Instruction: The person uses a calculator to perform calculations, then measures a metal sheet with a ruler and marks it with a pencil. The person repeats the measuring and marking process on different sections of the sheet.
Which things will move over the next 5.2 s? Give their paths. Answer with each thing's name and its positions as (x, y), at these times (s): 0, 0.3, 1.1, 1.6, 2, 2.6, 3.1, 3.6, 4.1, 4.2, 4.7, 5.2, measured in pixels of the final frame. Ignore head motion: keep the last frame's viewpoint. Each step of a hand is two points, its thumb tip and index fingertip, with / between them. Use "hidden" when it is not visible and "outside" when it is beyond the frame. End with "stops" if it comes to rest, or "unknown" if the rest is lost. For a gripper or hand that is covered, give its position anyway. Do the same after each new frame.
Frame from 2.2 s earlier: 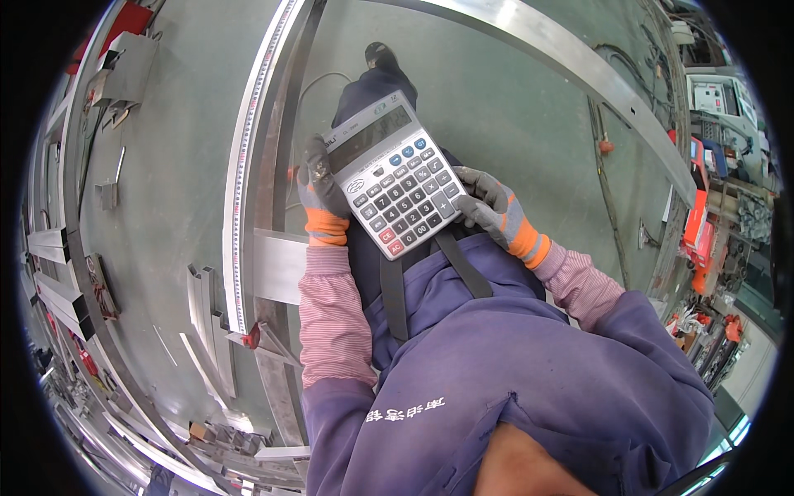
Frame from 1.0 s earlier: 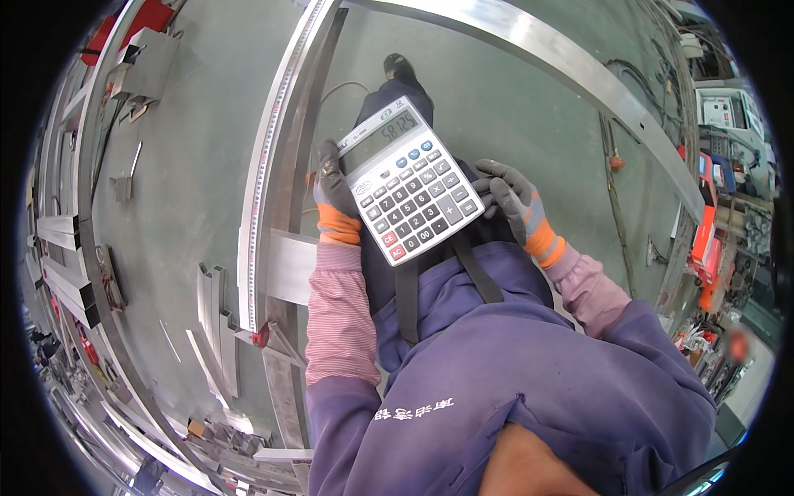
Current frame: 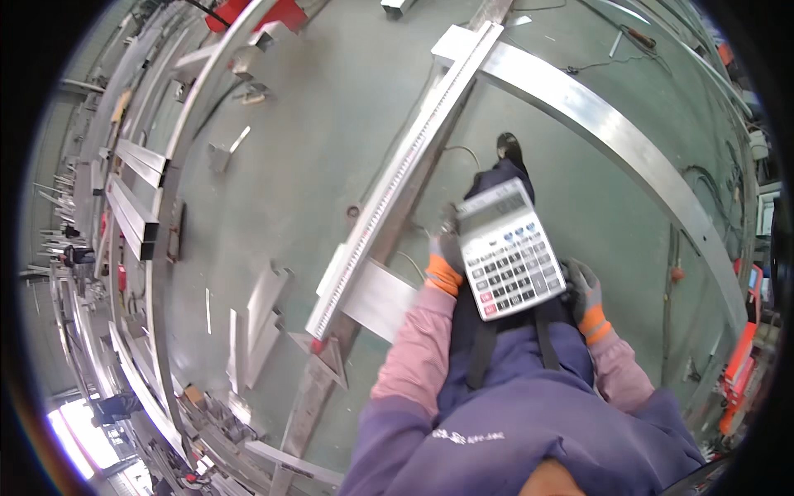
silver desktop calculator: (509, 250) (414, 277) (396, 315) (397, 315) (401, 321) (401, 321) (401, 321) (401, 321) (401, 321) (401, 321) (401, 321) hidden
wooden pencil: hidden hidden hidden hidden hidden hidden hidden hidden (590, 287) (588, 284) (582, 110) (506, 34)
left hand: (437, 212)/(453, 204) (348, 276)/(367, 260) (353, 322)/(359, 308) (358, 317)/(355, 312) (348, 326)/(336, 318) (473, 307)/(454, 274) (313, 316)/(290, 299) (262, 289)/(244, 278) (547, 306)/(565, 287) (540, 299)/(555, 284) (455, 141)/(451, 120) (476, 58)/(471, 44)
right hand: (572, 264)/(563, 260) (570, 264)/(561, 261) (566, 253)/(558, 249) (564, 256)/(557, 251) (570, 284)/(569, 274) (560, 286)/(559, 277) (568, 274)/(569, 267) (558, 281)/(561, 271) (563, 293)/(549, 260) (567, 284)/(553, 257) (568, 97)/(563, 86) (491, 32)/(485, 25)

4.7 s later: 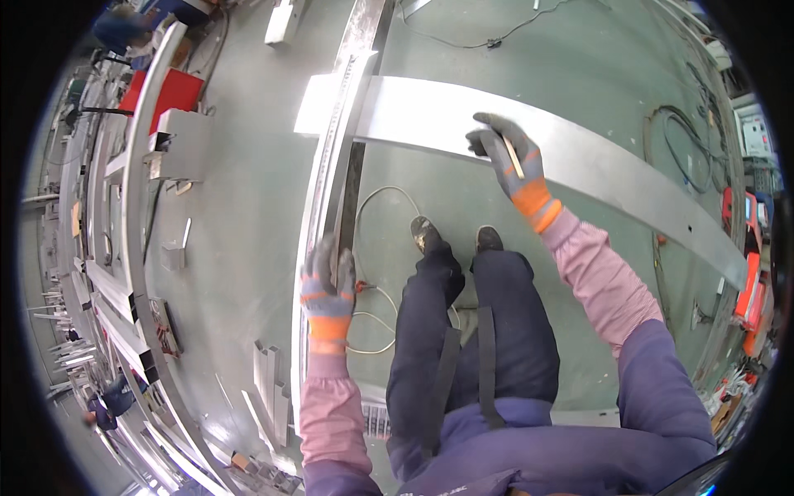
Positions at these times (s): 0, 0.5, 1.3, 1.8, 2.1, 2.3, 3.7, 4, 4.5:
wooden pencil: (510, 151) (390, 47) (381, 45) stops
left hand: (344, 259)/(331, 234) (354, 102)/(344, 83) (346, 93)/(343, 91) (349, 97)/(342, 95) stops
right hand: (486, 137)/(477, 119) (369, 51)/(359, 43) (363, 54)/(354, 47) (359, 57)/(353, 57) (365, 59)/(362, 61) stops

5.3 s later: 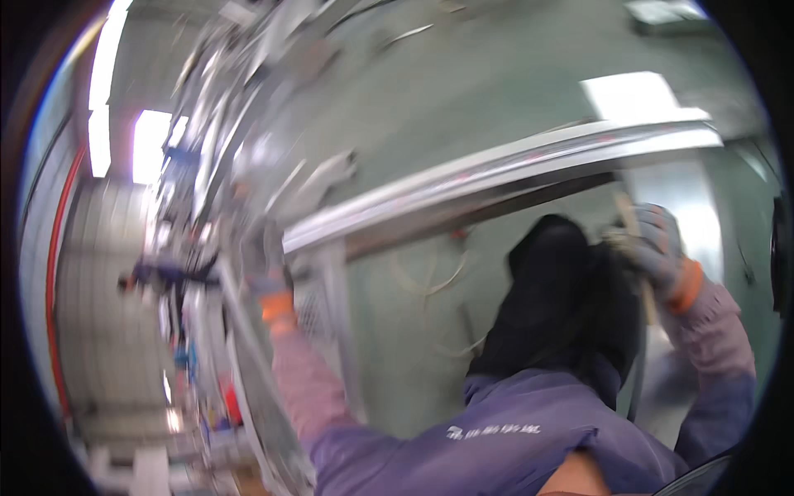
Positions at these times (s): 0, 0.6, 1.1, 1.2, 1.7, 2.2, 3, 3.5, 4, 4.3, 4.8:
silver desktop calculator: (310, 310) (311, 311) (321, 305) (335, 307) (699, 308) (684, 351) (685, 374) (682, 372) (691, 344) (692, 338) (698, 323)
wooden pencil: (636, 254) (614, 266) (612, 267) (615, 268) (723, 419) (720, 429) (724, 435) (723, 432) (725, 421) hidden (692, 433)
left hand: (267, 234)/(263, 222) (288, 297)/(284, 294) (272, 300)/(276, 297) (286, 283)/(290, 279) (725, 233)/(724, 223) (737, 297)/(744, 285) (745, 339)/(742, 331) (733, 332)/(732, 316) (751, 299)/(741, 302) (748, 306)/(743, 301) (752, 284)/(746, 280)
right hand: (617, 258)/(603, 233) (605, 266)/(583, 248) (596, 270)/(581, 253) (598, 265)/(586, 248) (712, 420)/(738, 399) (709, 430)/(735, 409) unknown

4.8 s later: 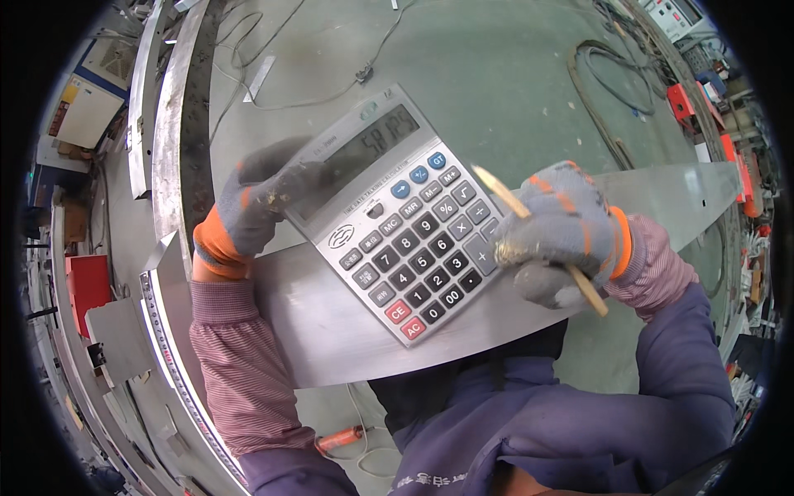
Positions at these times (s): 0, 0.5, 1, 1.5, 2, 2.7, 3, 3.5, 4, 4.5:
wooden pencil: (542, 239) (522, 258) (549, 254) (539, 256) (476, 350) (563, 271) (563, 267) (521, 227) (498, 238) (561, 210)
left hand: (305, 164)/(322, 148) (303, 173)/(322, 143) (308, 175)/(327, 150) (302, 175)/(322, 147) (301, 174)/(316, 141) (299, 173)/(321, 143) (307, 171)/(323, 145) (330, 163)/(339, 138) (329, 168)/(333, 140) (318, 169)/(326, 147)
right hand: (505, 280)/(510, 262) (494, 297)/(493, 275) (525, 290)/(514, 270) (516, 319)/(499, 298) (483, 368)/(461, 357) (515, 327)/(515, 304) (517, 313)/(512, 286) (487, 245)/(484, 227) (472, 260)/(466, 248) (533, 228)/(525, 218)

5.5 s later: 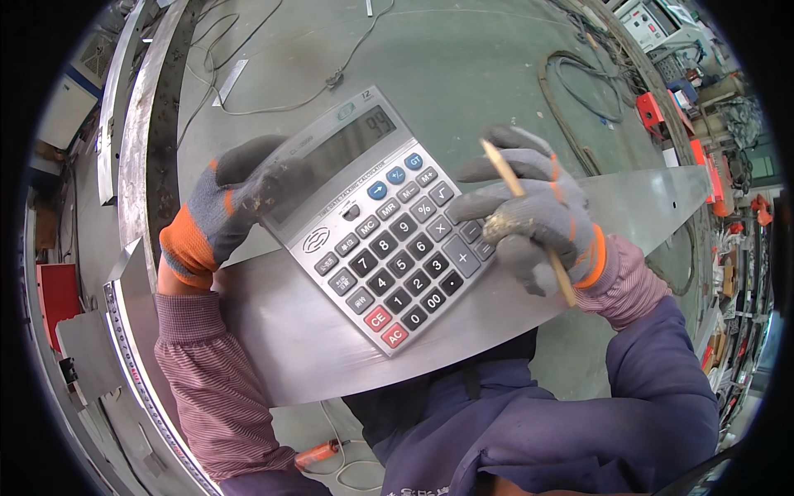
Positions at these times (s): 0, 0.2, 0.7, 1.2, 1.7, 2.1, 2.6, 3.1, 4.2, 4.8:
wooden pencil: (531, 221) (501, 241) (505, 245) (523, 220) (495, 284) (484, 297) (485, 295) (486, 299) (578, 211) (581, 205)
right hand: (490, 251)/(490, 237) (457, 274)/(471, 254) (471, 273)/(479, 260) (492, 246)/(499, 236) (465, 320)/(471, 302) (452, 331)/(460, 320) (454, 327)/(463, 319) (458, 336)/(465, 318) (538, 264)/(533, 236) (598, 208)/(545, 181)

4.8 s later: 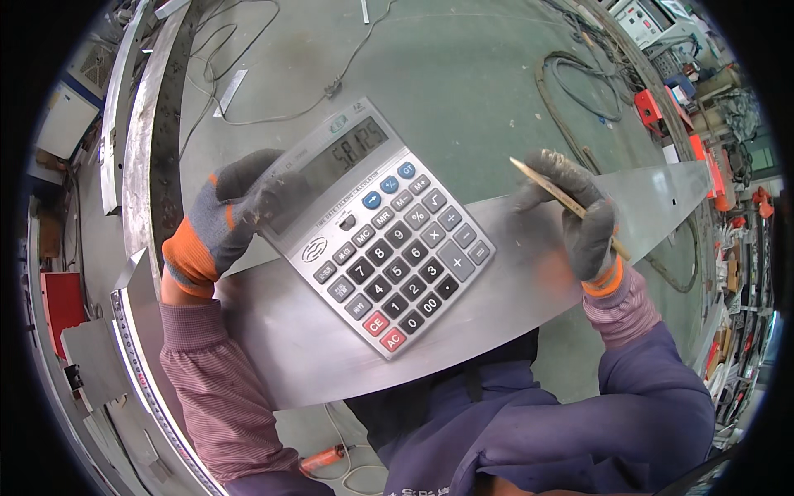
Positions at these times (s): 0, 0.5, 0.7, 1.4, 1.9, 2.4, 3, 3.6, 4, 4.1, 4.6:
wooden pencil: (573, 206) (578, 214) (584, 221) (585, 217) (590, 219) (593, 210) (598, 205) (552, 256) (542, 272) (538, 276) (502, 300)
left hand: (285, 187)/(292, 163) (284, 189)/(287, 167) (287, 183)/(287, 169) (284, 187)/(283, 173) (283, 186)/(280, 175) (283, 189)/(282, 176) (286, 185)/(287, 175) (285, 189)/(293, 163) (282, 189)/(294, 159) (287, 196)/(298, 156) (308, 184)/(303, 153)
right hand: (590, 208)/(537, 183) (565, 189)/(544, 204) (570, 194)/(548, 205) (570, 196)/(554, 203) (571, 198)/(557, 191) (575, 176)/(559, 186) (587, 180)/(573, 181) (524, 289)/(512, 259) (503, 322)/(507, 289) (497, 334)/(501, 301) (459, 371)/(462, 323)

